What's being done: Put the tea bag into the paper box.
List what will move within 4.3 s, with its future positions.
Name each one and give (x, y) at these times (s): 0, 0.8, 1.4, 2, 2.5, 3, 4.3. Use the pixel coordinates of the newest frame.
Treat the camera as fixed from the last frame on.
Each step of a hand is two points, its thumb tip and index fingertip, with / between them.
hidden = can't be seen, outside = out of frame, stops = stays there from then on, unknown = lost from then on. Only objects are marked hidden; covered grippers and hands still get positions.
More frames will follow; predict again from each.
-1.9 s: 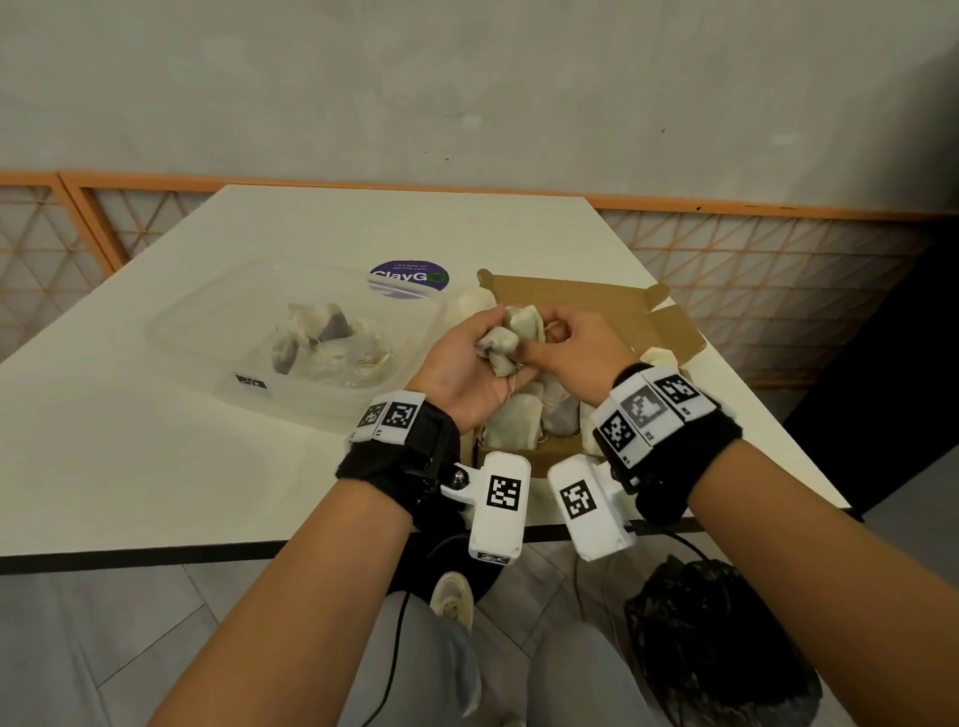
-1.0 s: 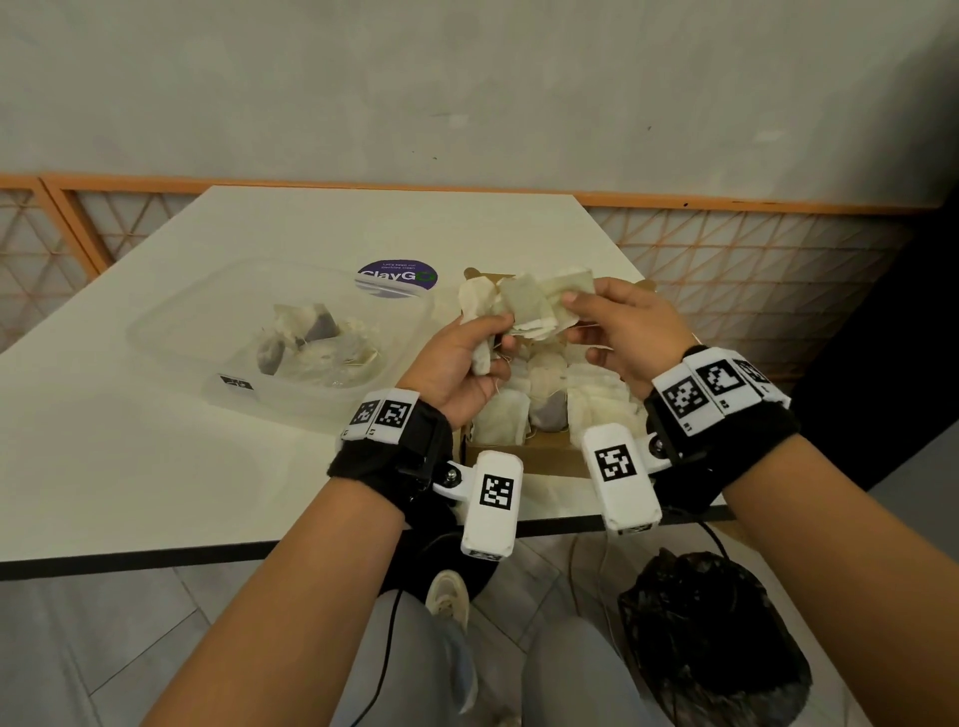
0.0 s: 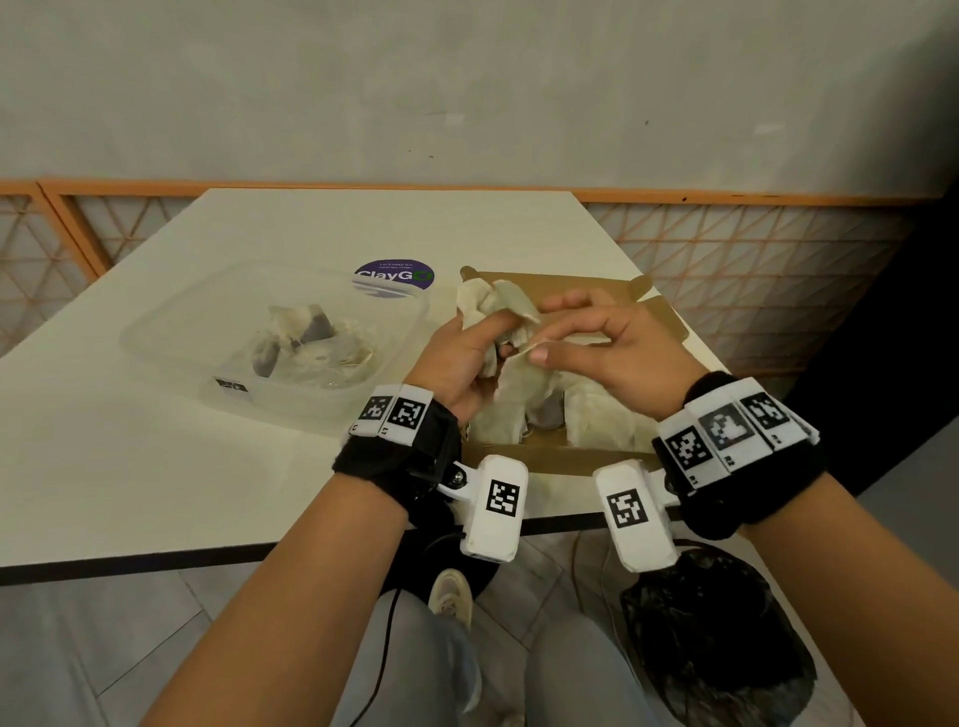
pale greenish tea bag: (523, 381) (555, 331) (532, 365) (565, 353) (639, 383) hidden hidden
pale greenish tea bag: hidden hidden hidden hidden hidden (503, 322) (546, 338)
left hand: (524, 317)/(528, 316) (532, 316)/(528, 320) (528, 316)/(530, 329) (517, 307)/(514, 314) (513, 308)/(506, 314) (487, 290)/(521, 308) (535, 335)/(524, 325)
right hand: (529, 357)/(527, 346) (571, 311)/(559, 306) (541, 390)/(536, 381) (579, 338)/(571, 328) (618, 406)/(617, 351) (551, 354)/(554, 359) (546, 339)/(556, 350)

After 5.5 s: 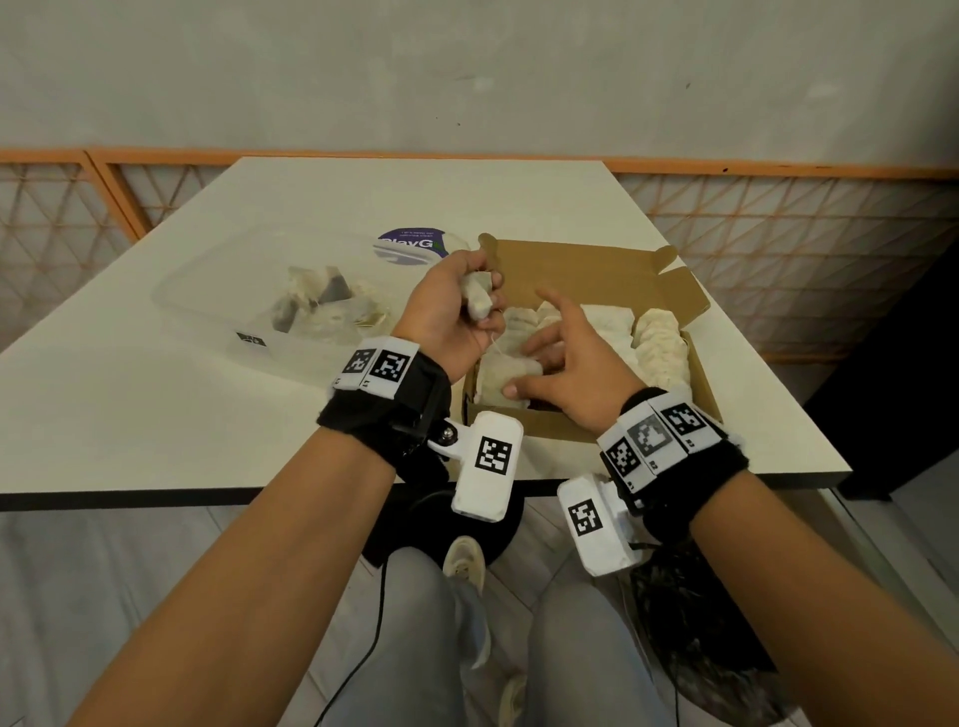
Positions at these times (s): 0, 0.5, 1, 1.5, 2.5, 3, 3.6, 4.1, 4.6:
bunch of white tea bags: (478, 294) (514, 280) (500, 242) (507, 250) (478, 282) (465, 241) (524, 254) (441, 240) (476, 264)
cream tea bag: hidden (539, 272) (556, 272) (593, 318) (550, 371) stops
pale greenish tea bag: hidden hidden hidden hidden (501, 314) (548, 284) (570, 273) (507, 364) (506, 377)
left hand: (486, 264)/(488, 272) (512, 246)/(543, 261) (539, 258)/(529, 266) (532, 258)/(548, 274) (489, 272)/(525, 277) (482, 252)/(512, 257) (566, 281)/(547, 284) (484, 247)/(492, 253) (470, 206)/(496, 254)
right hand: (503, 388)/(531, 290) (532, 284)/(541, 272) (552, 288)/(587, 249) (574, 280)/(575, 279) (551, 282)/(555, 272) (545, 284)/(553, 265) (555, 284)/(564, 241) (514, 358)/(515, 352) (508, 387)/(511, 353)

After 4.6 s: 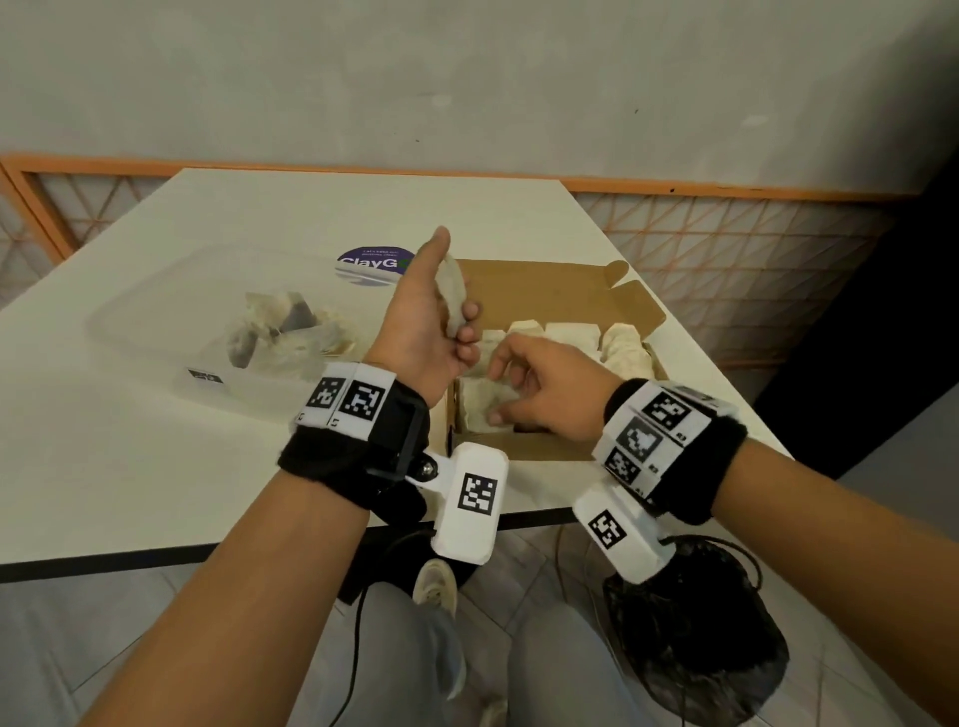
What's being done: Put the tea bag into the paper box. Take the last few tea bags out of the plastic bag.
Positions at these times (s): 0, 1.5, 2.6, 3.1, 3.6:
clear plastic bag: (291, 349) (291, 349) (301, 368) (288, 379) (299, 374)
left hand: (445, 233)/(471, 280) (481, 343)/(485, 304) (279, 337)/(278, 332) (246, 361)/(253, 364) (246, 369)/(239, 361)
right hand: (487, 416)/(489, 380) (640, 395)/(643, 368) (337, 356)/(327, 359) (350, 380)/(321, 359) (365, 350)/(349, 336)

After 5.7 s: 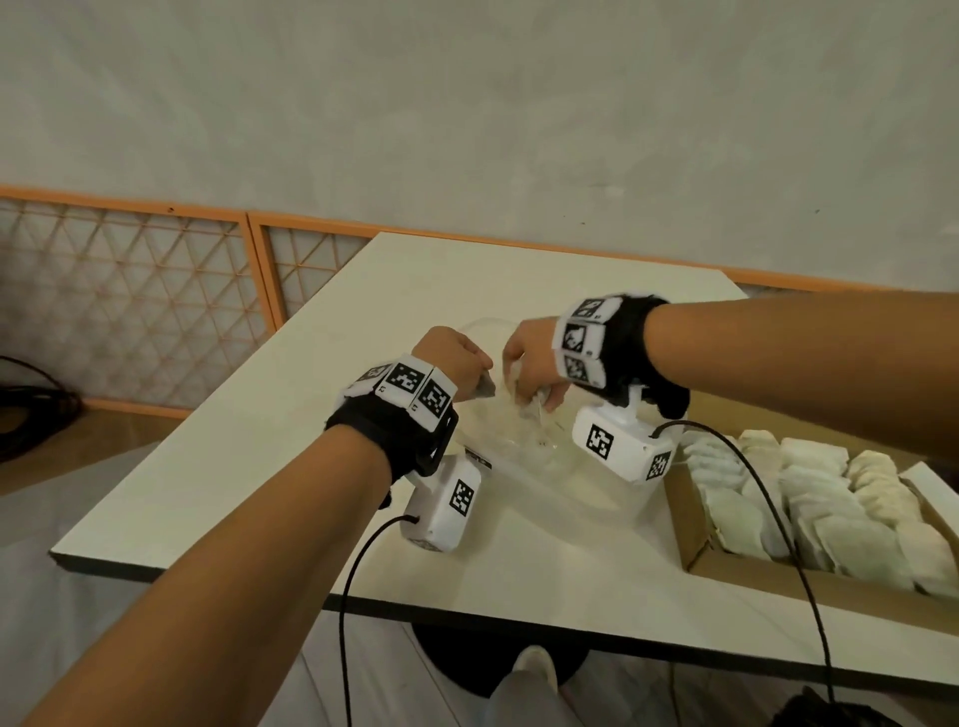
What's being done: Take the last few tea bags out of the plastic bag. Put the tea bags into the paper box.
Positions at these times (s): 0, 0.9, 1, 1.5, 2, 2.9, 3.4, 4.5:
clear plastic bag: (535, 430) (605, 435) stops
clear plastic container: (547, 442) (547, 442) (547, 442) (586, 415) (554, 405) stops
bunch of grey and white tea bags: (482, 384) (482, 343) (473, 345) (557, 324) (810, 464) (850, 485) (827, 476) (794, 427)
cream tea bag: hidden hidden hidden hidden hidden (925, 475) (914, 471) (807, 527)
left hand: (481, 391)/(487, 377) (476, 314)/(483, 325) (467, 315)/(476, 325) (525, 288)/(553, 300) (756, 402)/(789, 431) (879, 469)/(848, 466) (861, 476)/(827, 464) (734, 362)/(757, 377)
right hand: (516, 405)/(508, 391) (548, 418)/(530, 419) (537, 422)/(520, 437) (694, 393)/(672, 382) (805, 513)/(823, 476) (882, 461)/(888, 465) (882, 443)/(874, 435) (782, 507)/(786, 498)

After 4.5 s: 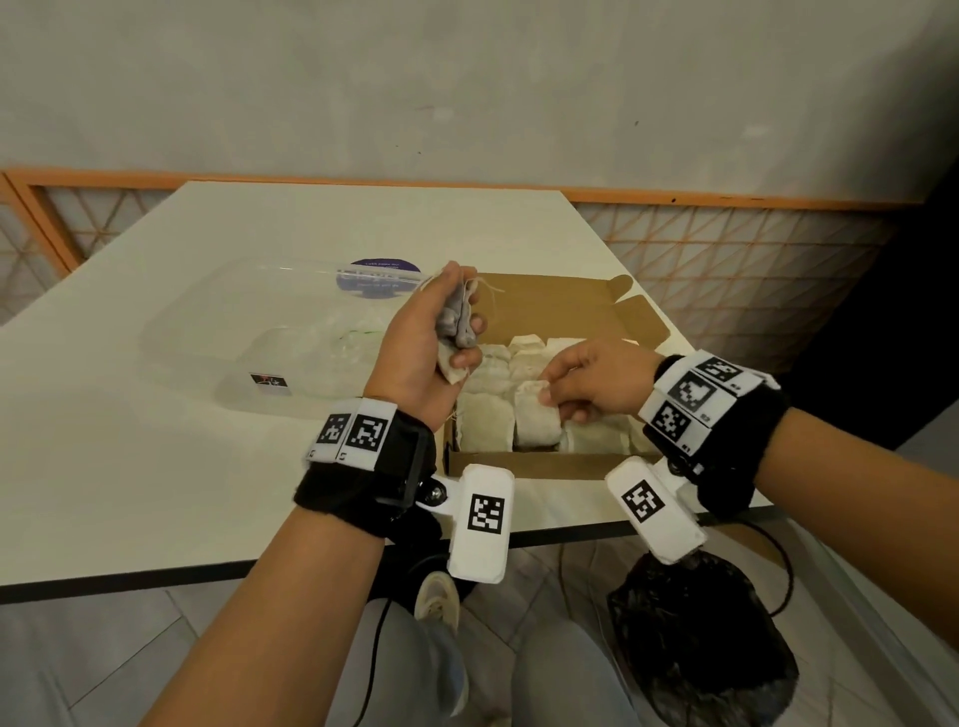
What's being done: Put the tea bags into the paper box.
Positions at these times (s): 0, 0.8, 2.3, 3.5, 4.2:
bunch of grey and white tea bags: (454, 321) (489, 320) (481, 326) (487, 355) (484, 353)
cream tea bag: hidden (498, 349) (538, 418) hidden hidden
left hand: (458, 270)/(472, 281) (489, 303)/(502, 315) (507, 295)/(504, 302) (495, 318)/(501, 315) (474, 336)/(492, 312)
right hand: (539, 401)/(540, 393) (482, 363)/(505, 353) (544, 407)/(541, 391) (536, 392)/(542, 389) (533, 439)/(526, 434)

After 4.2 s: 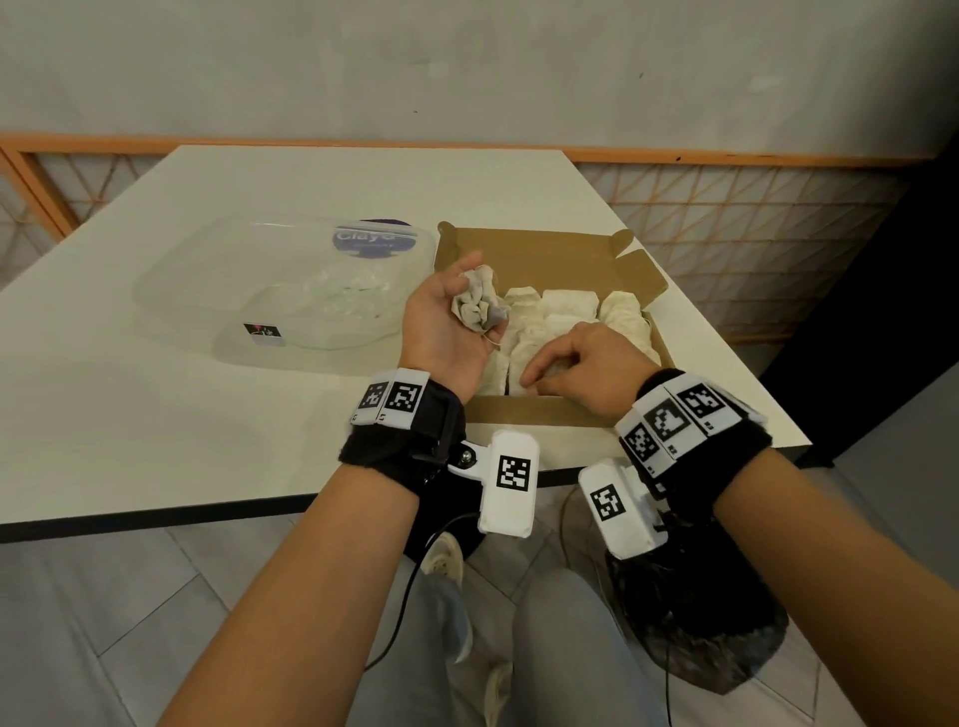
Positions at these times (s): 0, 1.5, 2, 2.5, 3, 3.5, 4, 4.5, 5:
bunch of grey and white tea bags: (478, 303) (508, 300) (504, 310) (509, 323) (516, 292) (530, 287) (520, 280) hidden hidden
white tea bag with dark filling: hidden (570, 280) (532, 300) (551, 291) (552, 310) (573, 294) (577, 283) (553, 297) (543, 300)
left hand: (467, 286)/(485, 261) (508, 279)/(528, 278) (524, 289)/(527, 282) (527, 299)/(539, 288) (526, 288)/(536, 267) (529, 298)/(540, 273) (526, 253)/(529, 248) (556, 270)/(545, 279) (530, 276)/(532, 281)
right hand: (528, 389)/(520, 383) (571, 282)/(583, 280) (535, 306)/(543, 304) (565, 284)/(575, 290) (551, 301)/(554, 290) (570, 281)/(568, 275) (573, 270)/(577, 254) (541, 278)/(546, 249) (551, 283)/(563, 275)

